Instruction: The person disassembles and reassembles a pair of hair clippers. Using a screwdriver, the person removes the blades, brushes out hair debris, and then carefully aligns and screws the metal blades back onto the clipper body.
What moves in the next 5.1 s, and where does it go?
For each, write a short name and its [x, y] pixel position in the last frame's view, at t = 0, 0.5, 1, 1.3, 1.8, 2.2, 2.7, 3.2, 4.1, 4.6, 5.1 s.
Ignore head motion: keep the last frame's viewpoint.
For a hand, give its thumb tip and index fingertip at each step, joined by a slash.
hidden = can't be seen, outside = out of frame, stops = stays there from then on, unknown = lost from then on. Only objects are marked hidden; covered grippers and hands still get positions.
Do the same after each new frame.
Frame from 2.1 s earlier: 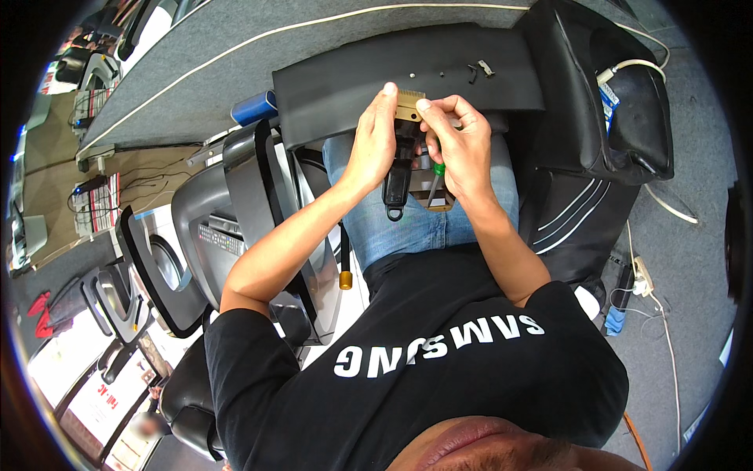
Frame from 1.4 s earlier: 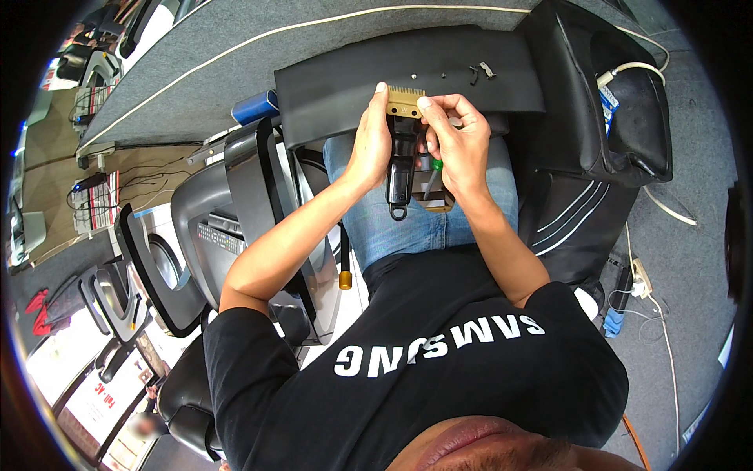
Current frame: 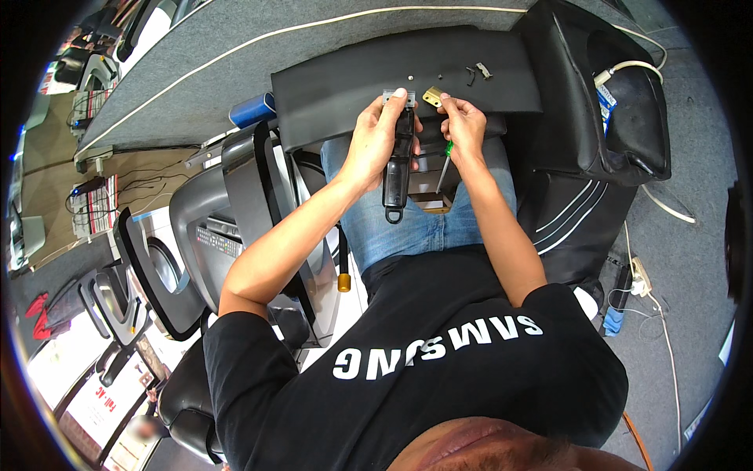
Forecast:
green-handled screwdriver: [449, 150] [454, 150] [461, 162] [455, 164] [460, 164] [465, 163] [465, 165] [483, 143] hidden hidden [495, 140]
silver cutter blade: [408, 99] [409, 101] [409, 104] [409, 104] [413, 107] [418, 108] [420, 111] [469, 83] [458, 77] stops
small white plastic piece: hidden hidden hidden hidden hidden hidden hidden [417, 109] [410, 105] [405, 102] [403, 95]
left hand: [401, 90]/[416, 109] [397, 89]/[418, 112] [385, 93]/[418, 122] [387, 95]/[420, 126] [394, 97]/[414, 117] [407, 108]/[414, 116] [418, 122]/[421, 120] [416, 116]/[423, 117] [412, 110]/[423, 114] [407, 105]/[423, 109] [401, 101]/[420, 105]
right hand: [443, 94]/[443, 102] [453, 88]/[446, 93] [421, 106]/[422, 108] [424, 104]/[424, 112] [425, 107]/[428, 115] [428, 108]/[433, 118] [432, 104]/[438, 125] [474, 86]/[468, 97] [485, 78]/[492, 74] [484, 76]/[492, 74] [475, 83]/[480, 85]

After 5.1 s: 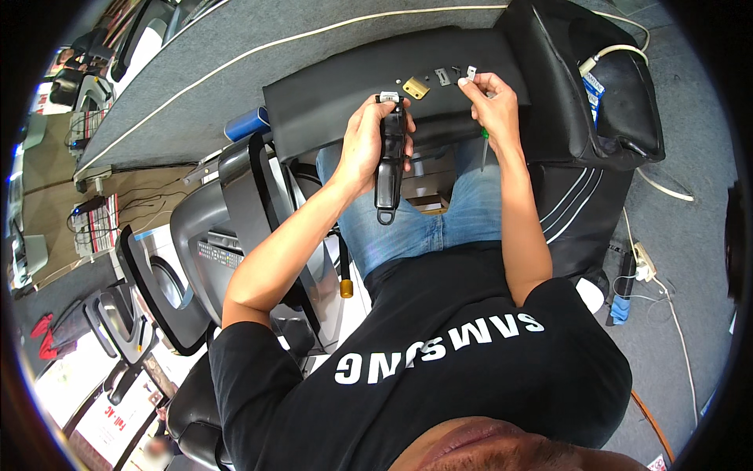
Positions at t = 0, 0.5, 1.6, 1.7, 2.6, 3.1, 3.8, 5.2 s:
black hair clipper body: [391, 159] [391, 169] [392, 166] [393, 165] [389, 158] [401, 158] [401, 157] [401, 136]
green-handled screwdriver: [485, 135] [449, 116] hidden hidden [455, 131] [447, 136] [430, 146] [422, 147]
small metal bracket: [471, 74] hidden [482, 62] [484, 62] [413, 116] [410, 115] [406, 114] [402, 118]
small white plastic piece: [389, 97] [396, 103] [471, 71] stops
left hand: [388, 103]/[408, 106] [397, 109]/[408, 111] [398, 112]/[410, 117] [398, 111]/[410, 117] [370, 89]/[404, 112] [411, 108]/[403, 104] [386, 104]/[391, 101] [376, 106]/[386, 97]
right hand: [460, 81]/[466, 83] [411, 108]/[419, 102] [479, 65]/[486, 70] [480, 65]/[486, 70] [423, 121]/[415, 118] [413, 121]/[419, 112] [398, 131]/[411, 110] [389, 133]/[406, 103]

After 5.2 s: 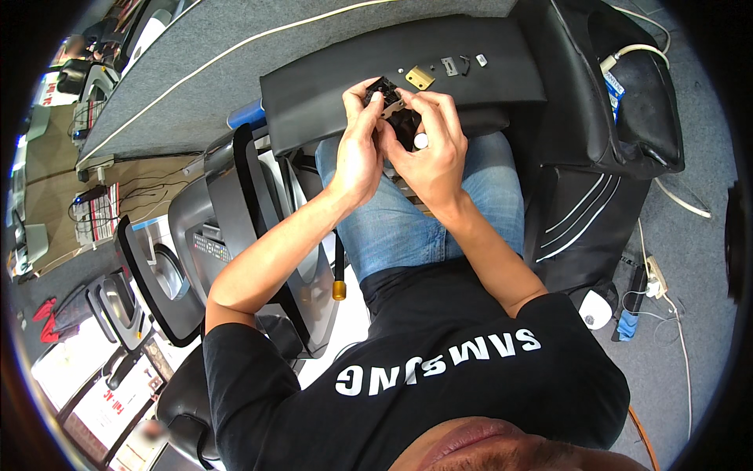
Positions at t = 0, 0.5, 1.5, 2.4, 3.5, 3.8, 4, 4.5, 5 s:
black hair clipper body: [399, 130] [389, 131] [389, 133] [388, 132] [403, 157] [391, 162] [385, 164] [383, 162] [382, 158]
green-handled screwdriver: [421, 142] [438, 137] [440, 137] [437, 139] [469, 146] [463, 145] [461, 147] [486, 119] hidden
small metal bracket: [393, 107] [402, 104] [410, 101] [399, 106] [407, 111] [400, 109] [396, 112] [392, 107] [390, 100]
left hand: [371, 95]/[384, 85] [361, 90]/[379, 79] [366, 91]/[382, 79] [363, 89]/[383, 78] [381, 100]/[417, 95] [372, 92]/[422, 113] [372, 91]/[424, 123] [373, 90]/[417, 108] [373, 86]/[414, 101]
right hand: [385, 125]/[404, 92] [402, 118]/[415, 92] [401, 113]/[417, 89] [398, 119]/[413, 94] [418, 128]/[423, 102] [410, 129]/[417, 104] [409, 130]/[413, 108] [460, 96]/[460, 99] [465, 61]/[474, 53]

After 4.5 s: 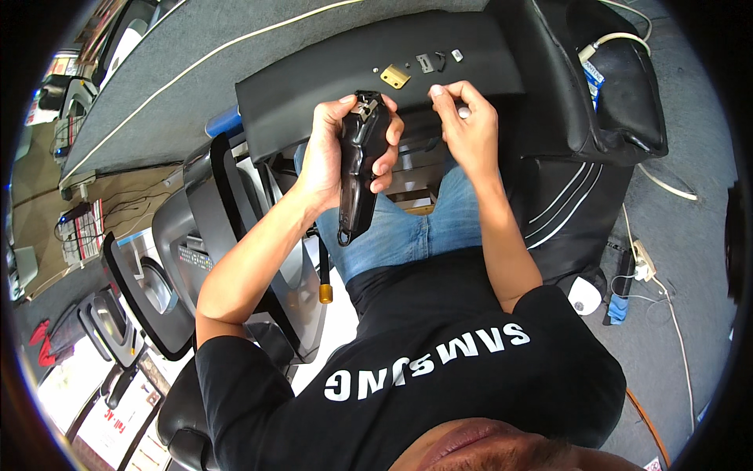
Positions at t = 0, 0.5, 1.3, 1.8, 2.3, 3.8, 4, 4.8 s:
green-handled screwdriver: [464, 114] hidden hidden [450, 130] [442, 136] [442, 135] [441, 137] [432, 142]
small metal bracket: [367, 108] [364, 101] [366, 98] [362, 100] [367, 106] [373, 123] stops
small black lever: [441, 60] [440, 57] [438, 52] [393, 103] [386, 114] [392, 143] stops
left hand: [347, 93]/[392, 108] [347, 88]/[389, 101] [349, 85]/[391, 99] [337, 87]/[385, 104] [345, 93]/[386, 103] [361, 108]/[376, 105] stops
right hand: [437, 93]/[437, 96] [442, 57]/[450, 49] [437, 57]/[446, 50] [396, 115]/[401, 90] [385, 125]/[394, 111] [394, 126]/[392, 128] [393, 125]/[396, 121] [398, 124]/[403, 125]

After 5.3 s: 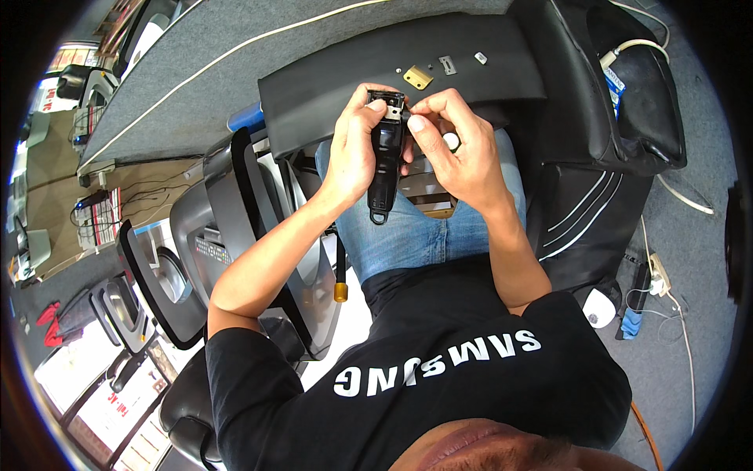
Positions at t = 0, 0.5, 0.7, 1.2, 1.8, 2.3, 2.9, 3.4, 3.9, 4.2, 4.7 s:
black hair clipper body: [387, 155] [387, 157] [388, 160] [389, 158] [391, 161] [386, 164] [384, 167] [387, 174] [389, 173] [391, 178] [383, 173]
green-handled screwdriver: [451, 142] [451, 143] [451, 143] [457, 141] [452, 141] [454, 129] [539, 157] [528, 153] [524, 161] [522, 183] [511, 160]
small metal bracket: [393, 113] [396, 118] [375, 116] [374, 112] [379, 118] hidden hidden hidden hidden hidden hidden
small black lever: [406, 121] [409, 139] [410, 139] [408, 133] [413, 136] [407, 132] [403, 130] [412, 141] [414, 141] [417, 150] [414, 141]
left hand: [376, 101]/[401, 104] [381, 107]/[399, 104] [394, 113]/[400, 104] [395, 111]/[399, 102] [400, 118]/[406, 108] [393, 106]/[411, 108] [381, 100]/[411, 107] [398, 110]/[426, 122] [402, 110]/[427, 123] [410, 120]/[432, 134] [401, 112]/[422, 127]
right hand: [414, 121]/[421, 120] [415, 122]/[425, 125] [413, 122]/[423, 124] [415, 120]/[425, 117] [414, 117]/[428, 122] [414, 108]/[432, 113] [666, 207]/[615, 214] [662, 213]/[613, 203] [660, 252]/[607, 219] [650, 300]/[595, 255] [638, 235]/[590, 217]

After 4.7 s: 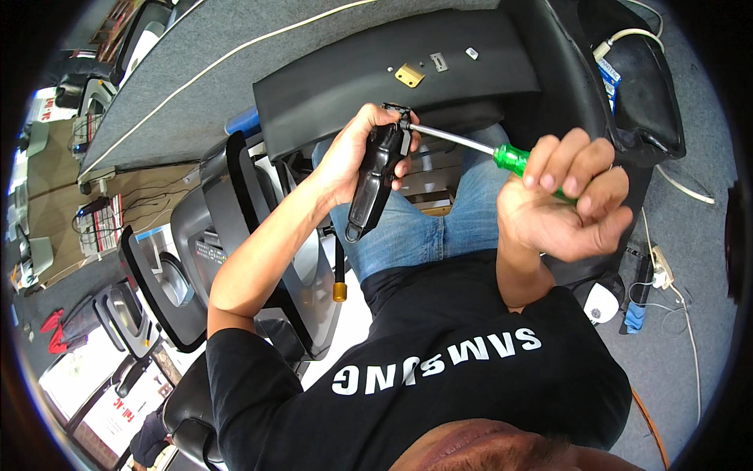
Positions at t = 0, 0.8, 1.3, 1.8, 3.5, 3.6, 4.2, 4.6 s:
black hair clipper body: [376, 172] [364, 150] [366, 153] [374, 158] [367, 158] stops
green-handled screwdriver: [501, 154] [488, 131] [492, 136] [504, 136] [494, 131] [495, 134] [490, 134] [489, 133]
small black lever: [406, 139] [387, 118] [388, 122] [399, 127] [390, 125] stops
left hand: [392, 111]/[414, 125] [364, 97]/[384, 97] [367, 99]/[389, 100] [377, 105]/[396, 104] [370, 102]/[391, 105] stops
right hand: [635, 226]/[584, 209] [529, 154]/[536, 137] [530, 161]/[541, 139] [546, 160]/[542, 139] [545, 150]/[534, 140] [548, 154]/[535, 143] [536, 155]/[534, 143] [525, 154]/[527, 142]

